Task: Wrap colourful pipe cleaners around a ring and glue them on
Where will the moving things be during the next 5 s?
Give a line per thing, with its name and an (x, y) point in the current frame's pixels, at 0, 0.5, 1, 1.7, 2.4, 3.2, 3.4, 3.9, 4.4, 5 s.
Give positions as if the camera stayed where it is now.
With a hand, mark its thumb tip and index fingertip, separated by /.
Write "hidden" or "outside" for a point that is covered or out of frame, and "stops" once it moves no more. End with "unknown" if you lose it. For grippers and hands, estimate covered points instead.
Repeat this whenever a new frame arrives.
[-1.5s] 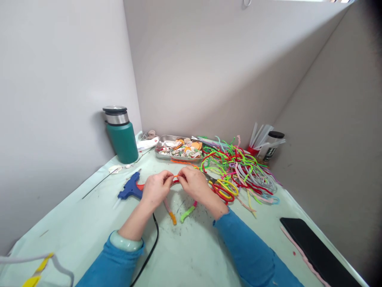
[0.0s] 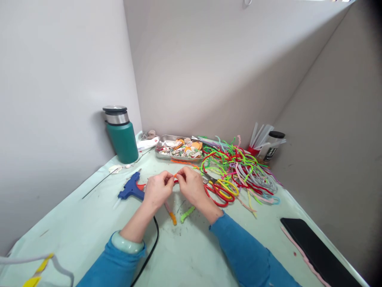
left hand: (173, 179)/(174, 181) (178, 174)/(177, 176) (175, 173)/(174, 172) (175, 173)/(175, 174) (174, 174)/(173, 175) (173, 177)/(173, 179) (173, 178)/(174, 180) (174, 178)/(175, 182) (172, 174)/(174, 175) (176, 178)/(176, 180)

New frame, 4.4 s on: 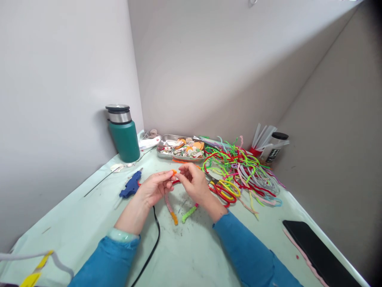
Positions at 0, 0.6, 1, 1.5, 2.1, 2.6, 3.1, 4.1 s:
short orange pipe cleaner piece: (174, 172) (175, 174) (179, 181) (177, 175) (175, 176) (177, 175) (174, 175) (178, 177)
left hand: (174, 174)/(176, 175) (178, 178)/(178, 180) (181, 183)/(182, 185) (179, 177)/(179, 180) (178, 174)/(179, 178) (180, 177)/(179, 179) stops
right hand: (178, 175)/(179, 173) (178, 175)/(179, 177) (180, 181)/(181, 180) (178, 176)/(180, 176) (180, 175)/(177, 176) (179, 175)/(180, 178) (190, 170)/(189, 172) (178, 177)/(179, 181)

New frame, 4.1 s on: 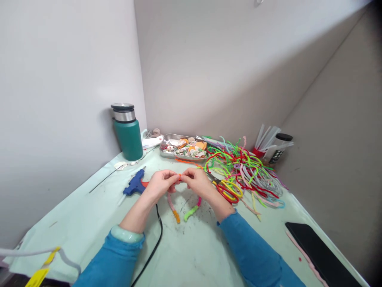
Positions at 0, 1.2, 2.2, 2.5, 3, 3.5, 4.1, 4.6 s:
short orange pipe cleaner piece: (180, 176) (149, 170) (129, 160) (143, 160) (149, 161) (155, 162) (174, 170) (173, 171)
blue hot glue gun: (136, 184) (136, 184) (125, 189) (129, 191) stops
left hand: (182, 176)/(179, 179) (150, 171)/(148, 173) (131, 160)/(129, 162) (143, 161)/(144, 164) (146, 166)/(144, 169) (156, 162)/(154, 164) (175, 169)/(173, 170) (172, 171)/(172, 174)
right hand: (180, 176)/(181, 180) (151, 168)/(152, 173) (139, 198)/(140, 193) (140, 198)/(140, 195) (141, 198)/(141, 194) (137, 202)/(141, 192) (194, 184)/(196, 183) (196, 177)/(195, 178)

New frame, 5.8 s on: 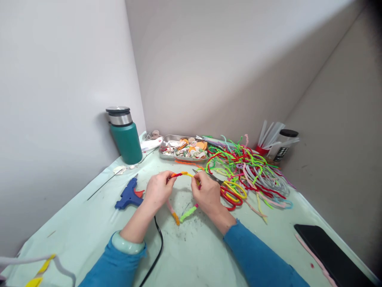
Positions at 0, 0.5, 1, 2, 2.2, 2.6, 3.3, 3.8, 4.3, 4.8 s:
ring wrapped in colourful pipe cleaners: (183, 195) (182, 195) (181, 194) (182, 195) (183, 194) (183, 196) (183, 193) (186, 177) (184, 179) (181, 187)
left hand: (175, 177)/(176, 179) (176, 178)/(174, 169) (174, 173)/(174, 175) (174, 176)/(177, 176) (175, 173)/(177, 173) (175, 172)/(176, 179) (178, 173)/(177, 169) stops
right hand: (196, 179)/(195, 180) (197, 178)/(195, 179) (197, 178)/(195, 179) (195, 178)/(194, 180) (196, 178)/(195, 179) (195, 178)/(195, 179) (196, 177)/(195, 178) (200, 173)/(196, 168) (198, 175)/(193, 171) (196, 178)/(191, 176)

